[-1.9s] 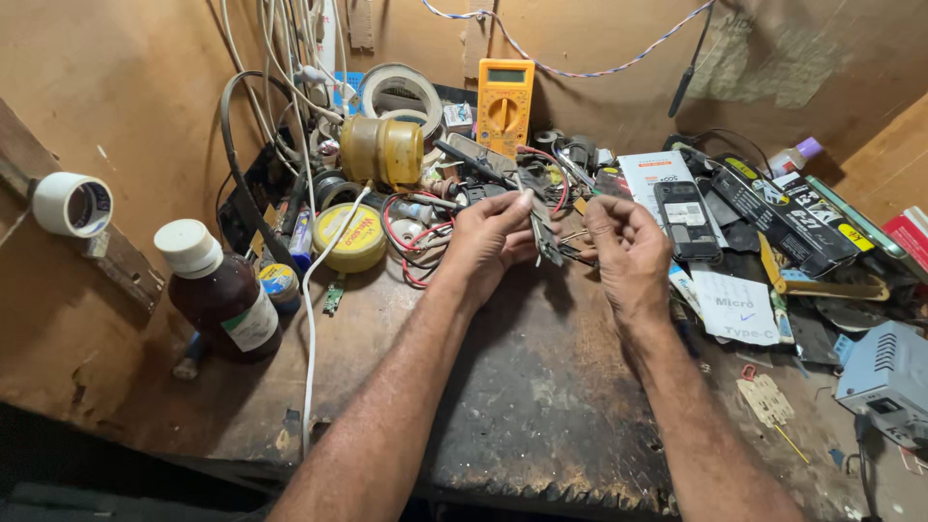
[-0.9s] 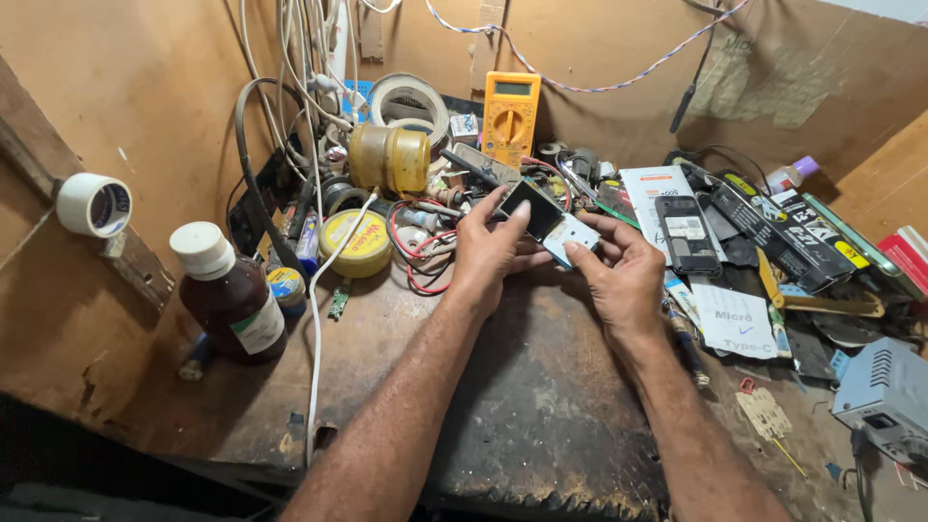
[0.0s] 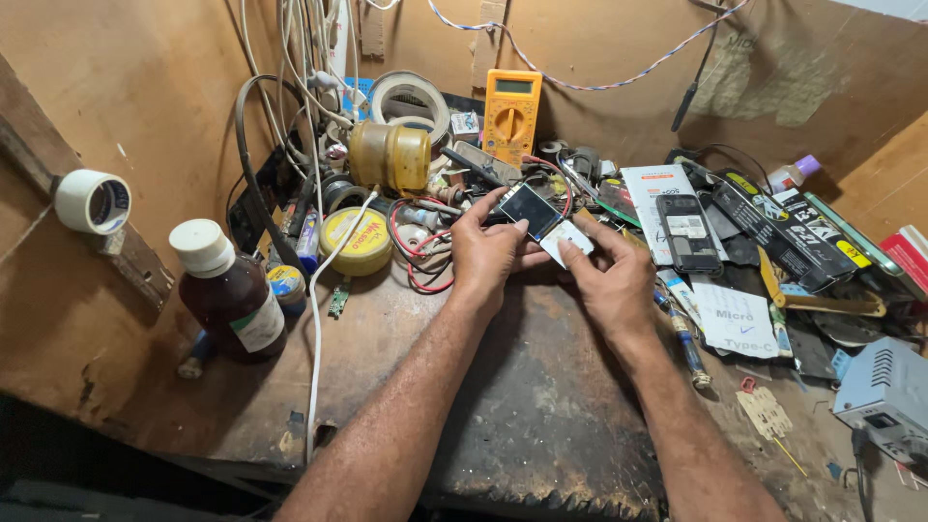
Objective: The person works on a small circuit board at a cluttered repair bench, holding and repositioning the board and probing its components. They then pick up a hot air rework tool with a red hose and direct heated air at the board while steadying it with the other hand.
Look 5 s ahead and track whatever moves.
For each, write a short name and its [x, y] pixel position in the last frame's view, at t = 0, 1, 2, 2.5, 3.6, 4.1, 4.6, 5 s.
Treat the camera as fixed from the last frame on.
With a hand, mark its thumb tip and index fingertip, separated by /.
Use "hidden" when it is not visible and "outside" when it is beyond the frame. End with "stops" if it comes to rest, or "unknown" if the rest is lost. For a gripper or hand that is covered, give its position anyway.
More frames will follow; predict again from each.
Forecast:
small phone circuit board: [545, 223] [543, 225] [552, 241] [550, 247] [554, 254] [545, 255] [548, 257] [555, 272]
small square blue and white phone part: hidden hidden hidden hidden [562, 230] [616, 229] [614, 247] hidden
left hand: [524, 223]/[510, 189] [539, 207]/[539, 200] [539, 220]/[546, 199] [537, 216]/[547, 199] [537, 219]/[550, 204] [527, 215]/[556, 221] [546, 240]/[554, 225] [565, 257]/[549, 205]
right hand: [563, 245]/[581, 217] [566, 247]/[568, 230] [565, 240]/[564, 227] [558, 247]/[558, 232] [579, 240]/[583, 233] [642, 233]/[645, 237] [643, 242]/[647, 248] [582, 238]/[576, 229]

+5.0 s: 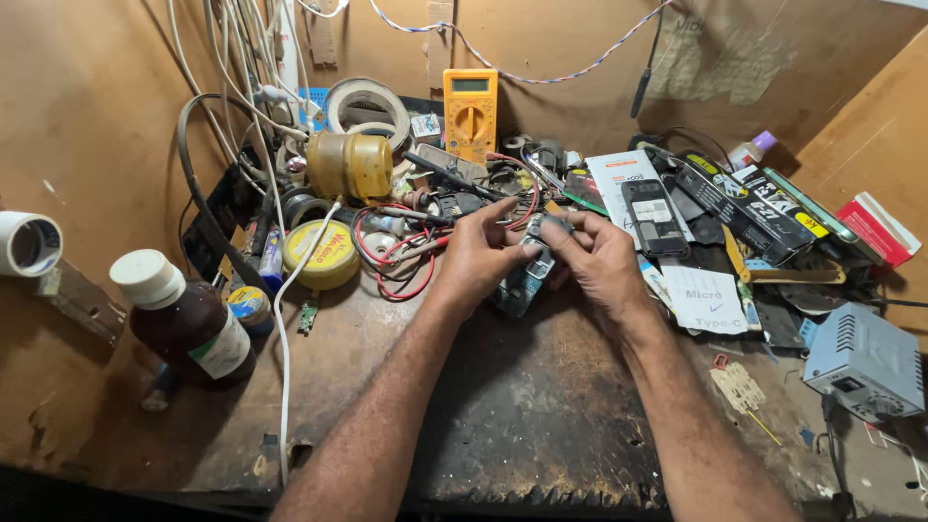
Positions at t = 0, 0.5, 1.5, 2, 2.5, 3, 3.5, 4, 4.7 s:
small phone circuit board: [528, 267] [543, 248] [510, 258] stops
cleaning toothbrush: hidden hidden hidden hidden hidden [631, 281] [630, 248] [578, 259] [549, 267]
left hand: [536, 251]/[518, 200] [539, 270]/[526, 228] [508, 283]/[498, 231] [504, 277]/[496, 224] [502, 275]/[495, 223] [503, 270]/[496, 226] [504, 272]/[489, 210] stops
right hand: [550, 231]/[545, 222] [564, 228]/[564, 217] [572, 231]/[578, 219] [609, 284]/[628, 274] [609, 281]/[625, 279] [608, 285]/[626, 286] [651, 258]/[652, 267] [586, 277]/[591, 273] [572, 302]/[549, 257]

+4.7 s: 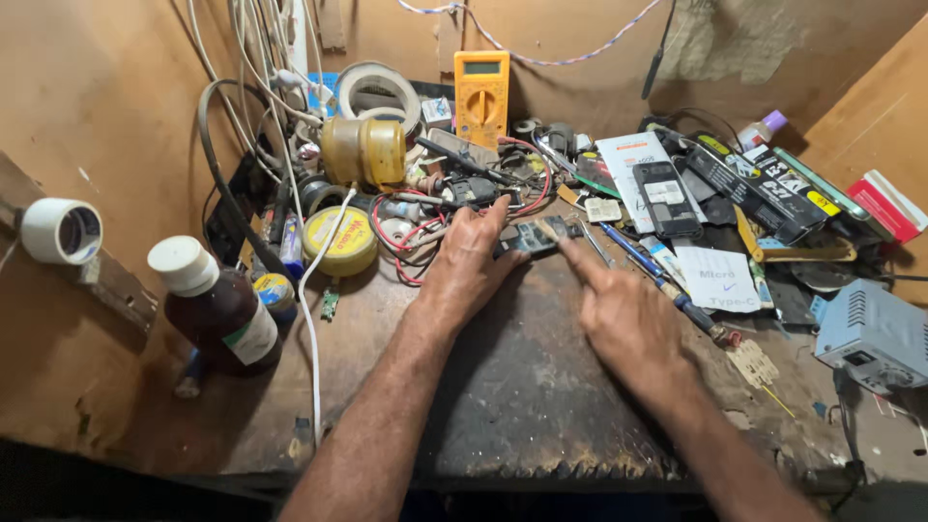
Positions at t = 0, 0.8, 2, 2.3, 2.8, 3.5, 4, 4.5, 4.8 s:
small phone circuit board: [523, 238] [524, 238] [529, 239] [528, 240] [530, 248] [532, 262] stops
cleaning toothbrush: [564, 252] [554, 234] [567, 256] [560, 259] [616, 244] [614, 239] [618, 244] [624, 221] [622, 225]
left hand: [521, 259]/[502, 196] [519, 261]/[497, 190] [522, 263]/[505, 191] [522, 264]/[506, 191] [525, 272]/[508, 197] [519, 282]/[514, 208] [524, 284]/[523, 206] [525, 284]/[518, 214] [525, 282]/[520, 214]
right hand: [588, 287]/[564, 243] [572, 272]/[555, 234] [592, 295]/[562, 246] [588, 300]/[558, 253] [620, 261]/[620, 223] [620, 265]/[625, 229] [654, 258]/[627, 238] [631, 238]/[632, 219] [634, 248]/[637, 225]

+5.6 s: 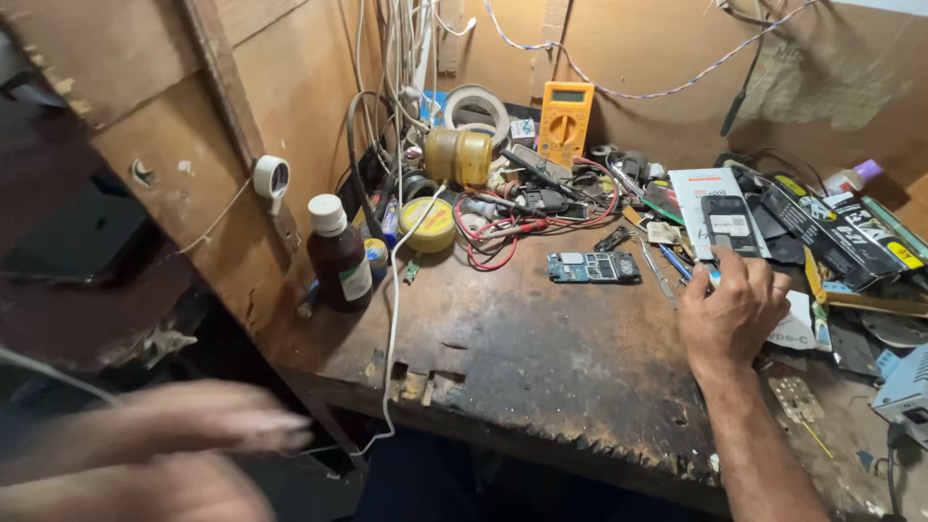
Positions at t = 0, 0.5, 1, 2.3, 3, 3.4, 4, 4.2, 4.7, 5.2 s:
hot air gun with red hose: hidden hidden hidden hidden [578, 204] [601, 177] [566, 164] [552, 183] [565, 190] [565, 198]
left hand: [221, 367]/[209, 344] [320, 206]/[318, 195] [375, 176]/[372, 173] [273, 177]/[314, 186] [582, 230]/[531, 214] [642, 325]/[640, 296] [597, 153]/[595, 140] [533, 135]/[559, 169] [585, 124]/[585, 167] [602, 136]/[593, 173]
right hand: [700, 271]/[716, 255] [702, 271]/[719, 257] [701, 275]/[718, 256] [691, 268]/[725, 250] [573, 223]/[602, 160] [593, 183]/[610, 150] [604, 214]/[666, 154] [632, 241]/[655, 199] [609, 294]/[625, 247] [631, 265]/[625, 233]

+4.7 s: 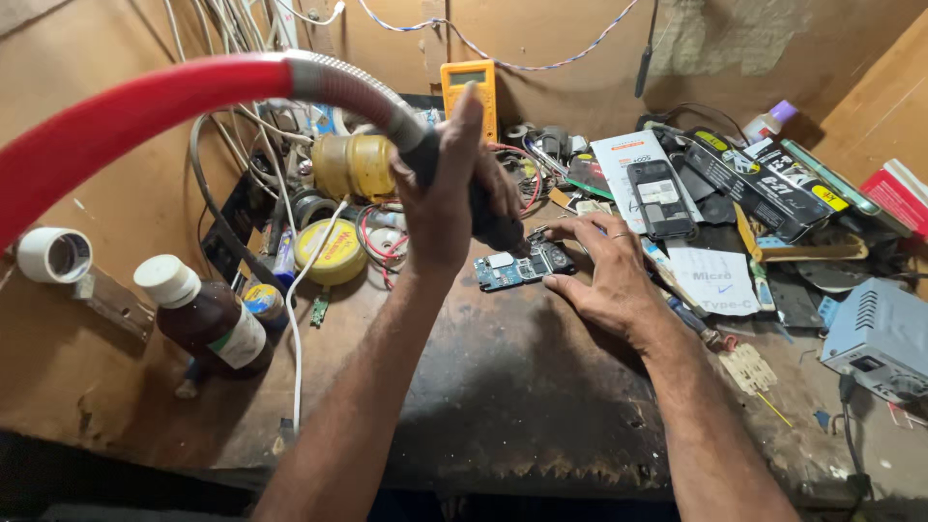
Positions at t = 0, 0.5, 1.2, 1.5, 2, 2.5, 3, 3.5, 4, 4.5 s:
hot air gun with red hose: [464, 191] [470, 198] [485, 196] [480, 197] [495, 191] [491, 184] [483, 191] [470, 194] [496, 192] [476, 181]
left hand: [470, 111]/[482, 161] [495, 122]/[496, 164] [511, 118]/[513, 171] [506, 125]/[511, 162] [524, 110]/[522, 161] [512, 99]/[515, 153] [506, 105]/[515, 121] [498, 102]/[499, 162] [525, 106]/[516, 161] [489, 94]/[496, 147]
right hand: [547, 285]/[555, 232] [565, 249]/[554, 216] [562, 248]/[567, 217] [566, 243]/[571, 220] [566, 242]/[574, 217] stops

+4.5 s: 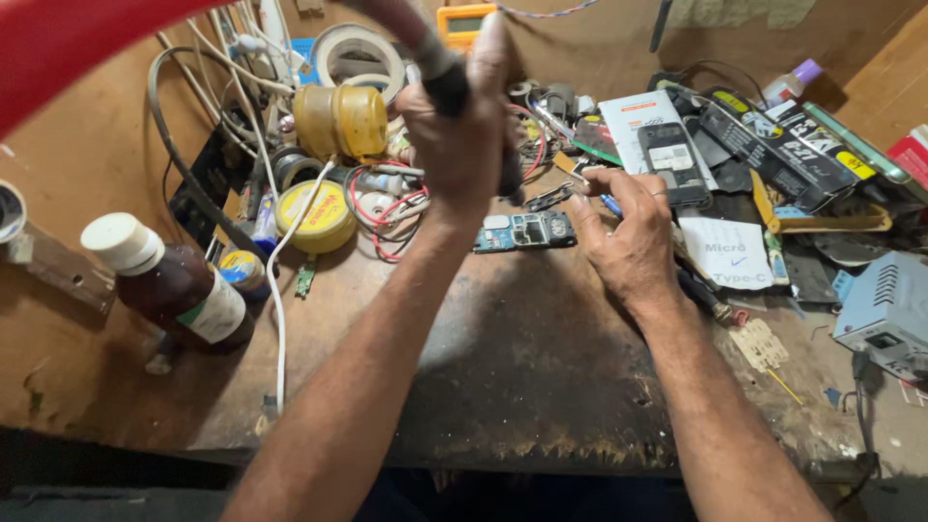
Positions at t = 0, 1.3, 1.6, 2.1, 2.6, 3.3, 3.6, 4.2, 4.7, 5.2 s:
hot air gun with red hose: [477, 136] [489, 150] [463, 142] [503, 154] [463, 142] [464, 139] [487, 145] [481, 150] [478, 140] [467, 145]
left hand: [494, 33]/[500, 98] [525, 54]/[511, 119] [493, 40]/[494, 103] [532, 64]/[514, 119] [494, 39]/[494, 106] [479, 41]/[479, 98] [517, 51]/[498, 114] [510, 59]/[496, 116] [506, 49]/[503, 99] [508, 51]/[503, 101]

